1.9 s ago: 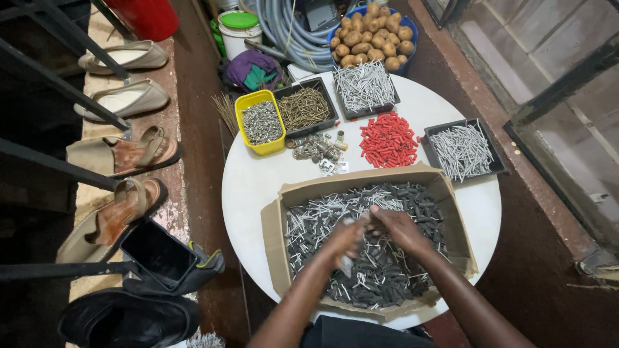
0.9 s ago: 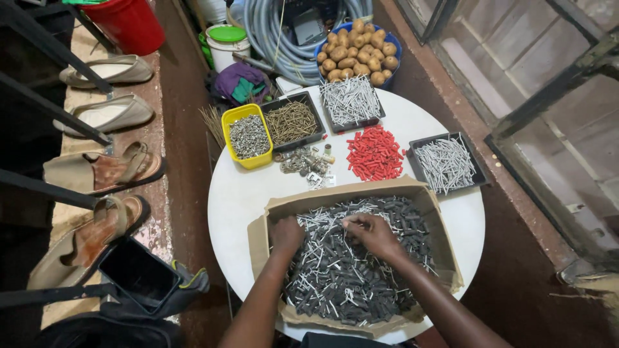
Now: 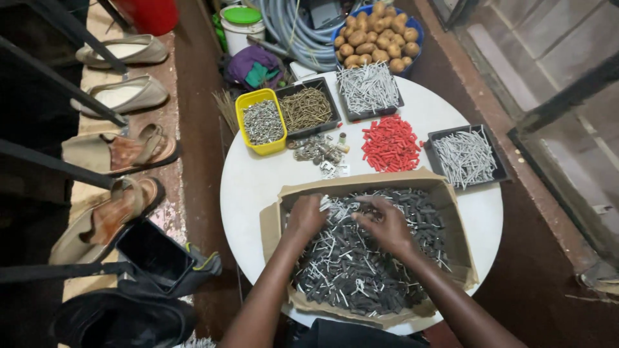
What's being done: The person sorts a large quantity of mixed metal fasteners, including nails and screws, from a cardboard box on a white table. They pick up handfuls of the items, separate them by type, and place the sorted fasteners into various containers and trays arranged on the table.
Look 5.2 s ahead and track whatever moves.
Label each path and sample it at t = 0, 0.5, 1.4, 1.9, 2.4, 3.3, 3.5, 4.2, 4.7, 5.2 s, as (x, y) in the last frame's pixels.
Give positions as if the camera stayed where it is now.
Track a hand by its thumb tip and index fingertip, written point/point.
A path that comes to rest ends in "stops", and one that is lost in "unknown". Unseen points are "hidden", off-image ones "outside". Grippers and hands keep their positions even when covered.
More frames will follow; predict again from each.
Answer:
handful of silver nails: (324, 204) (342, 256) (295, 227) (299, 229) (309, 242) (284, 228) (291, 226) (298, 241) (302, 232) (342, 224)
left hand: (326, 211)/(322, 205) (353, 213)/(343, 223) (303, 209)/(309, 220) (312, 205)/(296, 217) (314, 207)/(324, 219) (289, 215)/(299, 223) (297, 216)/(305, 226) (299, 211)/(305, 231) (305, 212)/(312, 222) (345, 205)/(353, 218)
right hand: (352, 218)/(356, 197) (355, 223)/(358, 218) (322, 217)/(329, 216) (323, 208)/(323, 209) (337, 222)/(339, 219) (306, 230)/(313, 230) (307, 228)/(317, 230) (318, 240)/(319, 232) (344, 234)/(346, 231) (353, 228)/(354, 233)

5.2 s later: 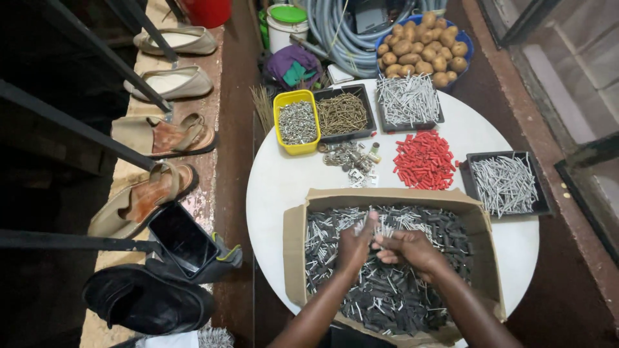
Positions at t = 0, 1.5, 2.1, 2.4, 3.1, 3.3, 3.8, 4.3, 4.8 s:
handful of silver nails: (368, 232) (368, 249) (394, 256) (395, 273) (346, 276) (339, 275) (336, 276) (340, 274) (348, 278)
left hand: (373, 214)/(379, 227) (354, 213)/(368, 222) (393, 220)/(398, 241) (411, 271)/(408, 279) (361, 237)/(349, 251) (351, 237)/(342, 251) (349, 237)/(337, 253) (353, 236)/(344, 248) (360, 241)/(360, 245)
right hand: (378, 238)/(378, 243) (400, 234)/(393, 223) (417, 233)/(390, 242) (419, 239)/(392, 237) (423, 237)/(424, 226) (418, 235)/(424, 225) (415, 236)/(421, 229) (412, 238)/(420, 225) (416, 239)/(425, 235)

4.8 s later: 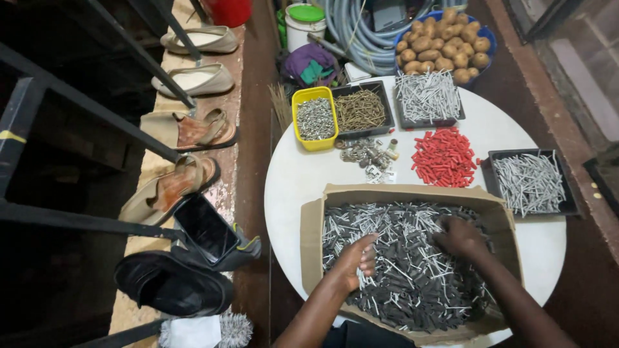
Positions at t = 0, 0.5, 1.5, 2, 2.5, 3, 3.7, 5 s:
handful of silver nails: (365, 273) (373, 276) (373, 276) (379, 269) (414, 238) (401, 251) (385, 245) (373, 249)
left hand: (377, 236)/(377, 240) (387, 240)/(389, 243) (387, 242)/(389, 242) (392, 234)/(395, 244) (433, 232)/(414, 241) (394, 220)/(390, 239) (376, 209)/(386, 225) (377, 220)/(386, 240)
right hand: (434, 237)/(444, 234) (431, 232)/(439, 227) (434, 238)/(435, 226) (440, 235)/(464, 245) (420, 245)/(420, 244) (415, 261)/(418, 246) (421, 264)/(418, 263) (451, 243)/(456, 244)

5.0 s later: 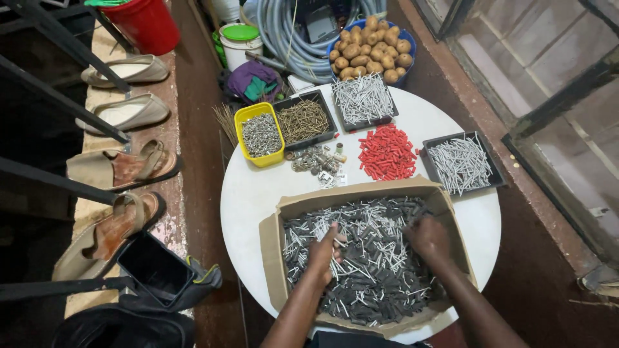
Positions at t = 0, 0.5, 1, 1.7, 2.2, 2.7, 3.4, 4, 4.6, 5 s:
handful of silver nails: (334, 253) (338, 259) (355, 232) (414, 194) (460, 146) (468, 141) hidden hidden hidden hidden
left hand: (333, 224)/(345, 242) (344, 231)/(344, 234) (370, 217)/(365, 233) (431, 172)/(428, 192) (461, 149)/(453, 146) (475, 148)/(459, 136) (443, 159)/(445, 156) (462, 149)/(457, 133) (407, 142)/(406, 139) (357, 239)/(353, 222)
right hand: (406, 232)/(411, 232) (403, 230)/(413, 230) (364, 234)/(369, 226) (464, 203)/(459, 202) (492, 172)/(487, 170) (474, 142)/(474, 132) (473, 138)/(473, 137) (499, 164)/(517, 153) (495, 198)/(503, 191) (431, 221)/(430, 212)

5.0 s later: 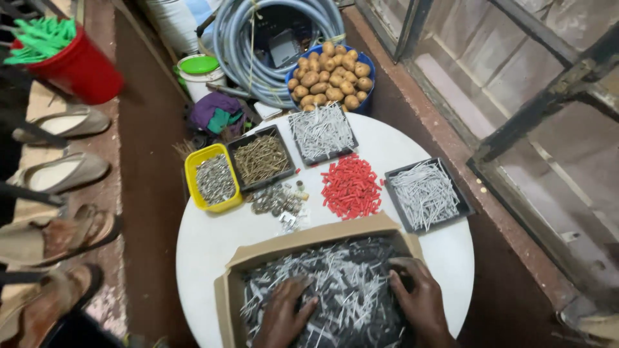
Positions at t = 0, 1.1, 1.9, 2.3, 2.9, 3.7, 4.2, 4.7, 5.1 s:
left hand: (315, 300)/(310, 279) (297, 337)/(293, 317) (291, 337)/(285, 328) (299, 335)/(296, 327) (304, 318)/(303, 313) (268, 309)/(259, 292) (274, 315)/(269, 297) (320, 328)/(317, 306) (310, 293)/(312, 282)
right hand: (392, 274)/(390, 263) (346, 280)/(351, 263) (366, 325)/(365, 315) (349, 310)/(351, 290) (332, 290)/(337, 286) (297, 340)/(284, 317) (378, 332)/(374, 316) (359, 312)/(352, 309) (346, 314)/(344, 305)

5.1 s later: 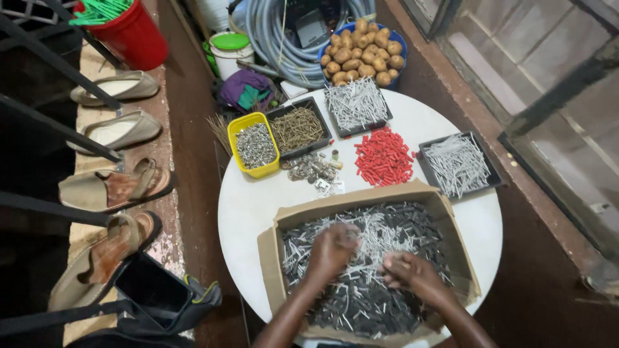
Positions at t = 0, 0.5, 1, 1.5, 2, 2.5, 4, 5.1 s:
left hand: (356, 242)/(357, 232) (303, 171)/(292, 170) (300, 172)/(296, 170) (322, 236)/(323, 228) (347, 244)/(347, 236) (350, 252)/(346, 244) (326, 250)/(330, 247) (313, 246)/(323, 250)
right hand: (388, 263)/(383, 258) (414, 265)/(411, 259) (402, 241)/(401, 235) (367, 235)/(363, 239) (358, 243)/(358, 239) (364, 253)/(366, 245) (364, 272)/(361, 268) (360, 242)/(382, 236)

